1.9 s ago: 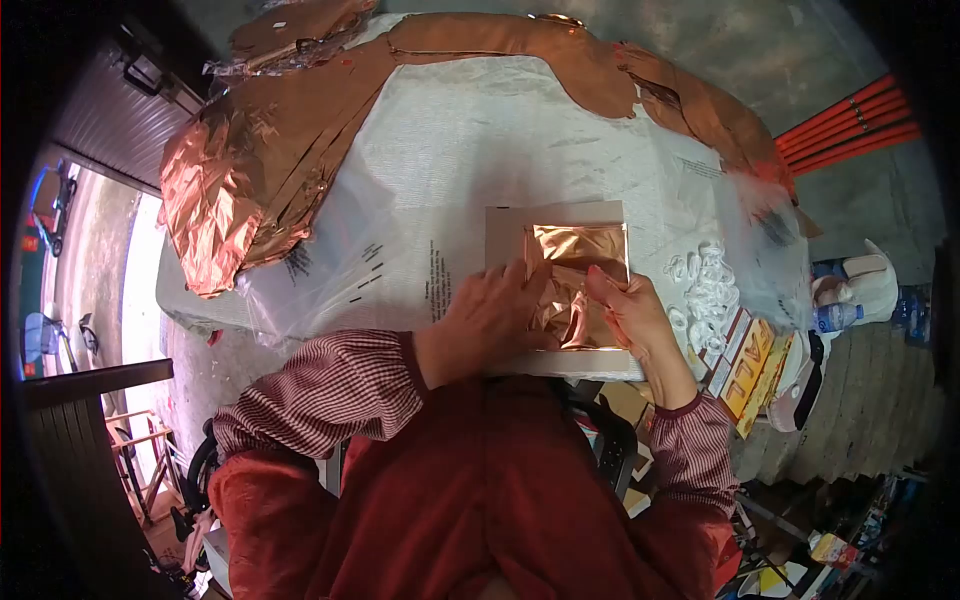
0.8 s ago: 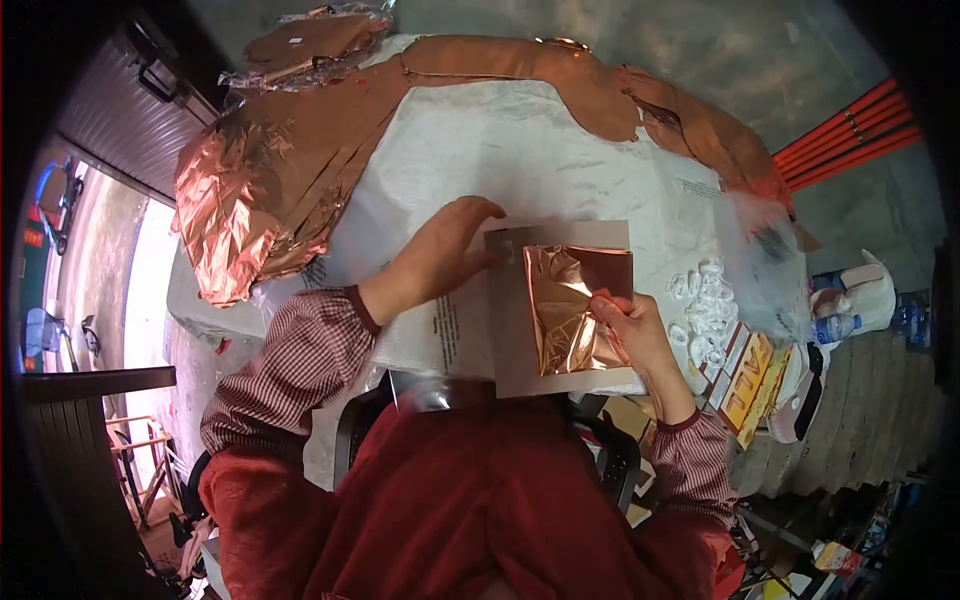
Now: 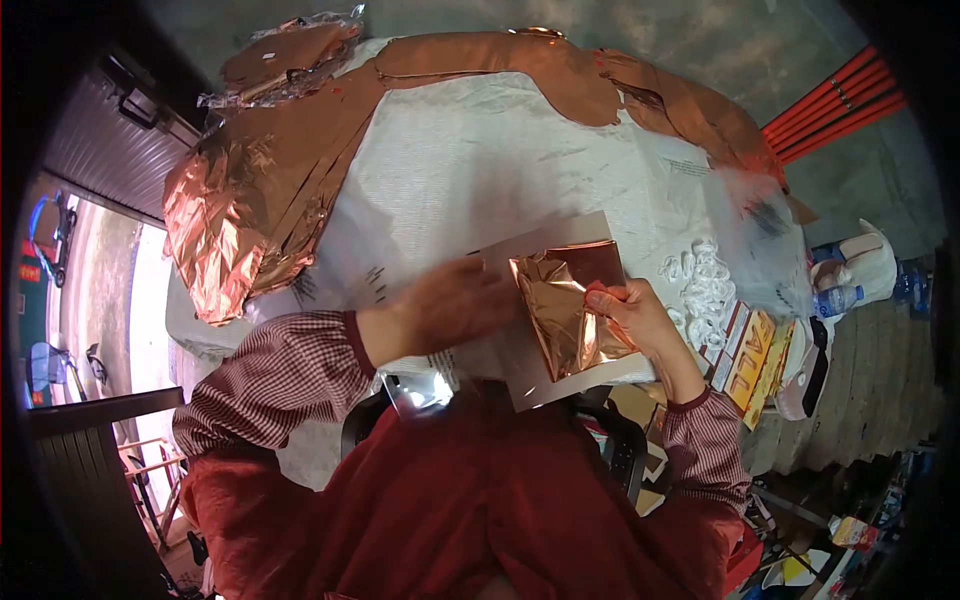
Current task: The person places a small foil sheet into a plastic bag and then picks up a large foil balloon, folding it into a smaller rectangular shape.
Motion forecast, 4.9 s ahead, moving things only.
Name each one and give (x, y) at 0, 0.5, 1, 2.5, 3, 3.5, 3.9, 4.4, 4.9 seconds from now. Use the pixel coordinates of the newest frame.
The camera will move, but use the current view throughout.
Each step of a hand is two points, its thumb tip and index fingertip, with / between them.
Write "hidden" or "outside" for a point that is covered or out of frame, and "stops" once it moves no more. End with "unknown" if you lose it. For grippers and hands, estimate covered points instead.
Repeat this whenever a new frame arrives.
folded copper foil balloon on backing card: (566, 310) (551, 317) (553, 307) (513, 331) (517, 324) (521, 310) (536, 304) (540, 306) (556, 323)
clear plastic bag with warning text: (438, 330) (446, 348) (444, 335) (425, 337) (436, 344) (439, 330) (449, 320) (457, 318) (471, 321)
left hand: (485, 314)/(502, 306) (492, 353)/(520, 341) (501, 377)/(525, 366) (445, 297)/(447, 295) (473, 362)/(490, 357) (492, 369)/(517, 347) (508, 349)/(485, 244) (514, 352)/(493, 252) (527, 363)/(522, 256)
right hand: (588, 291)/(584, 304) (575, 297)/(571, 309) (577, 298)/(571, 298) (527, 311)/(524, 316) (532, 307)/(530, 313) (540, 301)/(537, 306) (556, 287)/(554, 301) (575, 292)/(572, 302) (596, 318)/(594, 339)

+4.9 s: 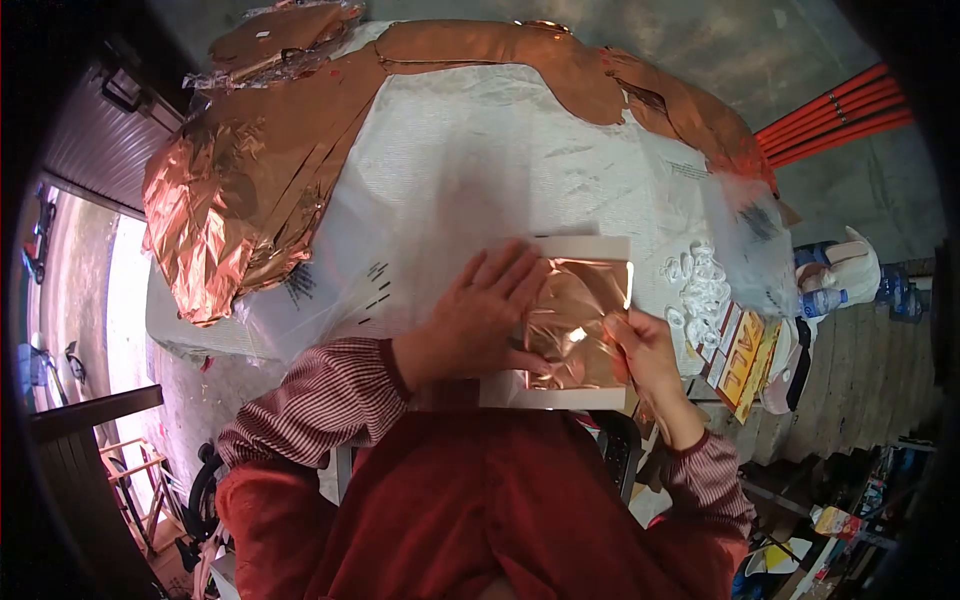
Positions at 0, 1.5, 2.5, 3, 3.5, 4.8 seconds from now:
folded copper foil balloon on backing card: (567, 322) (541, 384) (543, 372) (521, 360) (520, 381) (523, 373)
clear plastic bag with warning text: (480, 319) (515, 346) (514, 338) (493, 326) (497, 348) (506, 350)
left hand: (539, 363)/(536, 255) (548, 408)/(588, 323) (503, 421)/(504, 377) (517, 424)/(522, 393) (459, 411)/(501, 395) (480, 429)/(491, 437)
right hand: (606, 318)/(603, 338) (571, 409)/(559, 406) (575, 402)/(571, 394) (554, 391)/(554, 385) (550, 413)/(551, 400) (520, 437)/(526, 410)

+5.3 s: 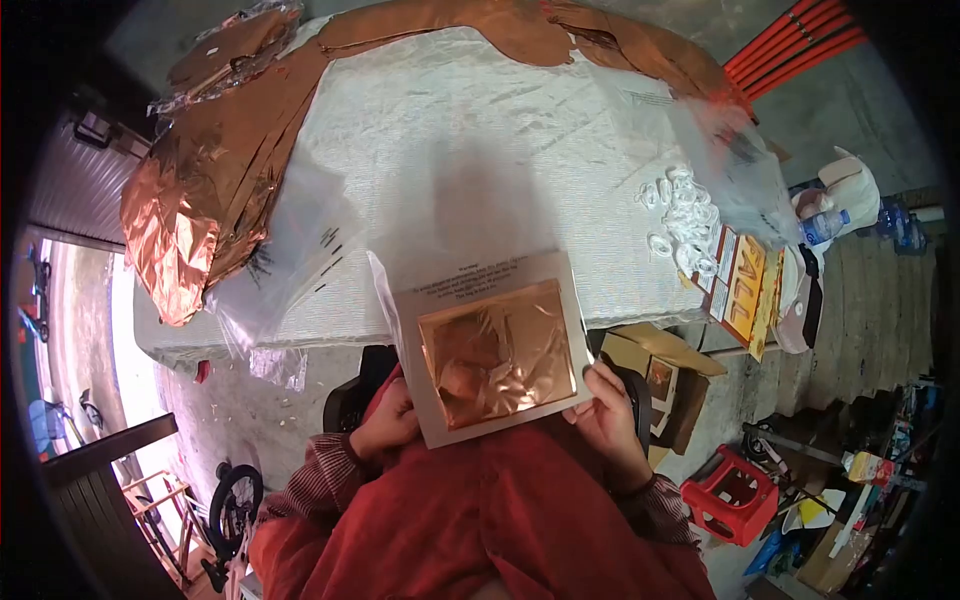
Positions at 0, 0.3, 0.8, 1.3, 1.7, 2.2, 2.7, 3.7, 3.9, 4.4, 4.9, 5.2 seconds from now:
folded copper foil balloon on backing card: (494, 354) (490, 360) (494, 357) (507, 317) (500, 300) (491, 289) (510, 319) (492, 342) (497, 337) (496, 335) (492, 300) (493, 287)
clear plastic bag with warning text: (483, 325) (484, 336) (490, 337) (506, 307) (500, 296) (490, 286) (509, 314) (489, 333) (496, 328) (494, 329) (490, 294) (493, 283)
left hand: (434, 404)/(444, 415) (421, 406)/(429, 408) (429, 416)/(446, 396) (419, 378)/(429, 358) (480, 384)/(488, 358) (502, 354)/(504, 336) (436, 365)/(442, 357) (428, 405)/(434, 379) (423, 420)/(434, 376) (421, 415)/(430, 384) (425, 374)/(436, 369) (424, 364)/(437, 360)
right hand: (601, 366)/(576, 356) (586, 363)/(576, 363) (582, 379)/(576, 390) (579, 383)/(576, 389) (570, 372)/(566, 380) (552, 368)/(546, 372) (592, 371)/(588, 372) (577, 372)/(565, 357) (588, 385)/(568, 359) (569, 408)/(567, 358) (564, 365)/(562, 348) (566, 352)/(568, 334)

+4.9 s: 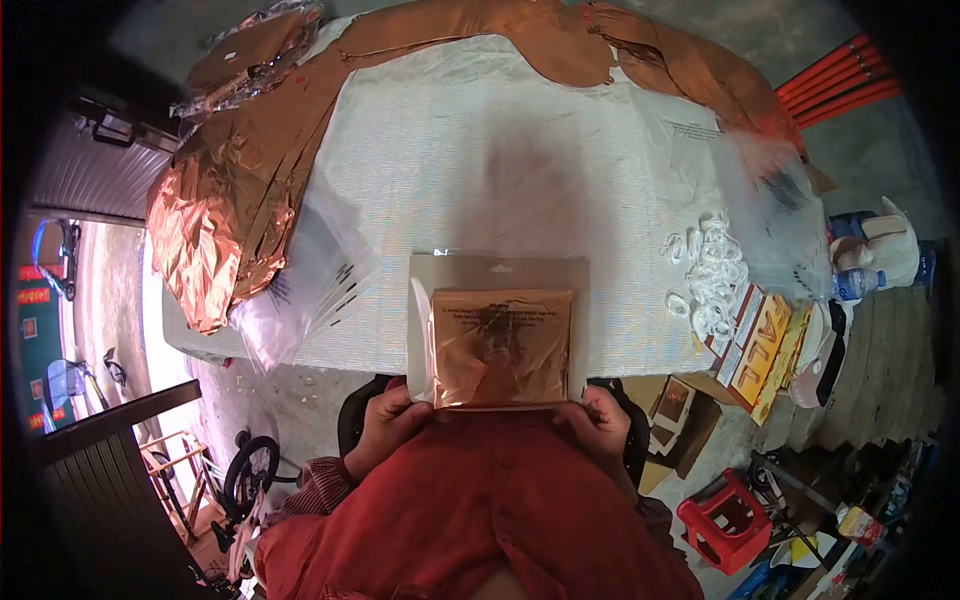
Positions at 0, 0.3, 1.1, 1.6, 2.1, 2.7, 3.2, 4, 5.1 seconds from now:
folded copper foil balloon on backing card: (501, 342) (501, 335) (509, 329) (517, 326) (544, 326) (560, 358) (532, 379) (510, 162) (513, 166)
clear plastic bag with warning text: (499, 336) (501, 330) (507, 331) (516, 329) (540, 328) (552, 358) (524, 373) (503, 162) (506, 166)
left hand: (429, 407)/(441, 402) (427, 404)/(441, 397) (445, 397)/(454, 388) (449, 400)/(465, 392) (505, 422)/(523, 416) (468, 414)/(486, 408) (447, 351)/(456, 363) (419, 119)/(437, 123) (426, 131)/(433, 130)
right hand: (562, 411)/(563, 395) (564, 403)/(569, 386) (568, 396)/(573, 383) (585, 391)/(590, 379) (573, 395)/(559, 402) (577, 398)/(577, 385) (561, 422)/(562, 408) (547, 185)/(546, 181) (555, 197)/(549, 196)

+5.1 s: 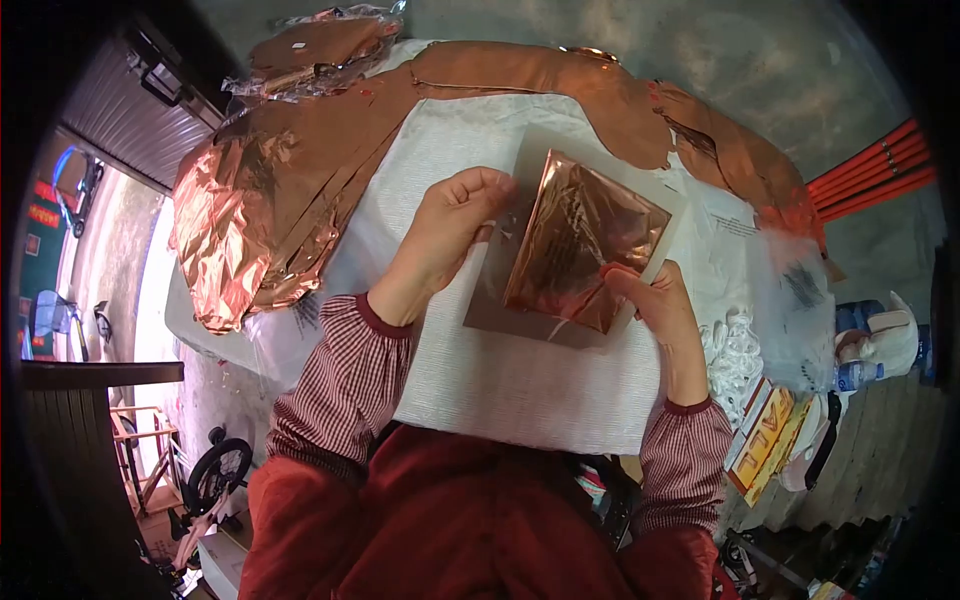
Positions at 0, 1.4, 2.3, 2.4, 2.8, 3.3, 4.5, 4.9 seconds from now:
folded copper foil balloon on backing card: (579, 242) (590, 238) (580, 240) (583, 236) (596, 196) (566, 162) (582, 192) (580, 194)
clear plastic bag with warning text: (573, 240) (584, 238) (573, 238) (577, 235) (591, 199) (566, 166) (580, 198) (578, 199)
left hand: (506, 187)/(512, 188) (519, 208)/(526, 209) (502, 181)/(513, 191) (494, 176)/(510, 186) (574, 256)/(582, 249) (524, 216)/(532, 195) (509, 221)/(512, 216) (514, 224)/(525, 219)
right hand: (608, 278)/(602, 275) (625, 275)/(617, 266) (611, 275)/(604, 270) (613, 269)/(607, 262) (622, 232)/(607, 229) (699, 234)/(706, 219) (651, 245)/(642, 240) (638, 252)/(636, 243)

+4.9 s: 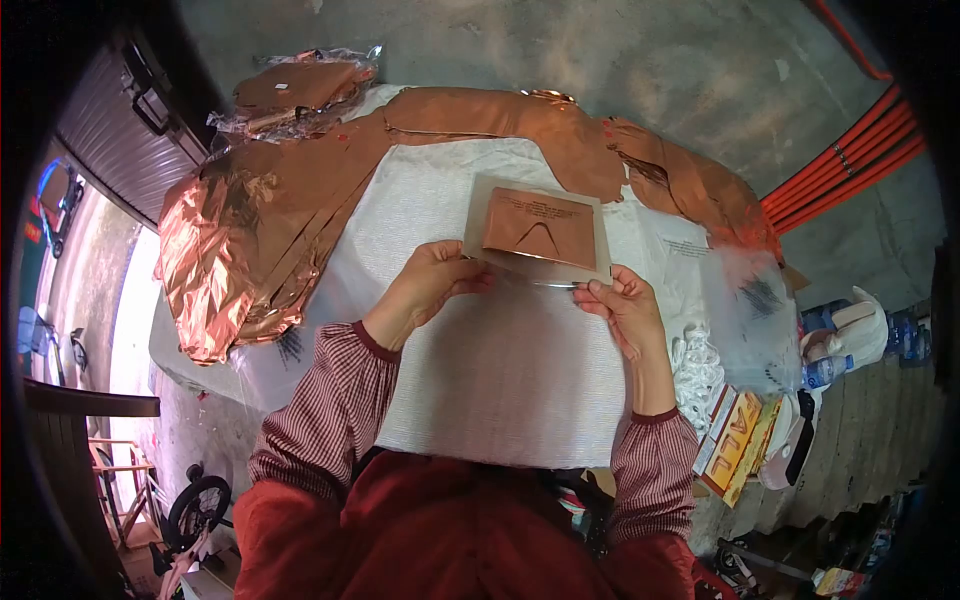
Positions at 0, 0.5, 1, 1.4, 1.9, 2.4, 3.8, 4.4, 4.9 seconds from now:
folded copper foil balloon on backing card: (538, 231) (530, 232) (501, 313) (494, 355) (487, 360) stops
clear plastic bag with warning text: (537, 235) (528, 238) (498, 320) (492, 359) (484, 364) stops
left hand: (479, 261)/(489, 256) (480, 260)/(481, 268) (439, 362)/(441, 375) (433, 442)/(425, 411) (505, 469)/(522, 405) (506, 455)/(517, 407) (494, 427)/(500, 406) (486, 432)/(501, 403) (497, 449)/(496, 405)
right hand: (593, 280)/(591, 272) (582, 281)/(581, 281) (567, 368)/(572, 375) (554, 416)/(560, 418) (605, 403)/(601, 407) (699, 312)/(705, 314) (549, 445)/(567, 420) (546, 449)/(558, 418) (520, 435)/(533, 376)

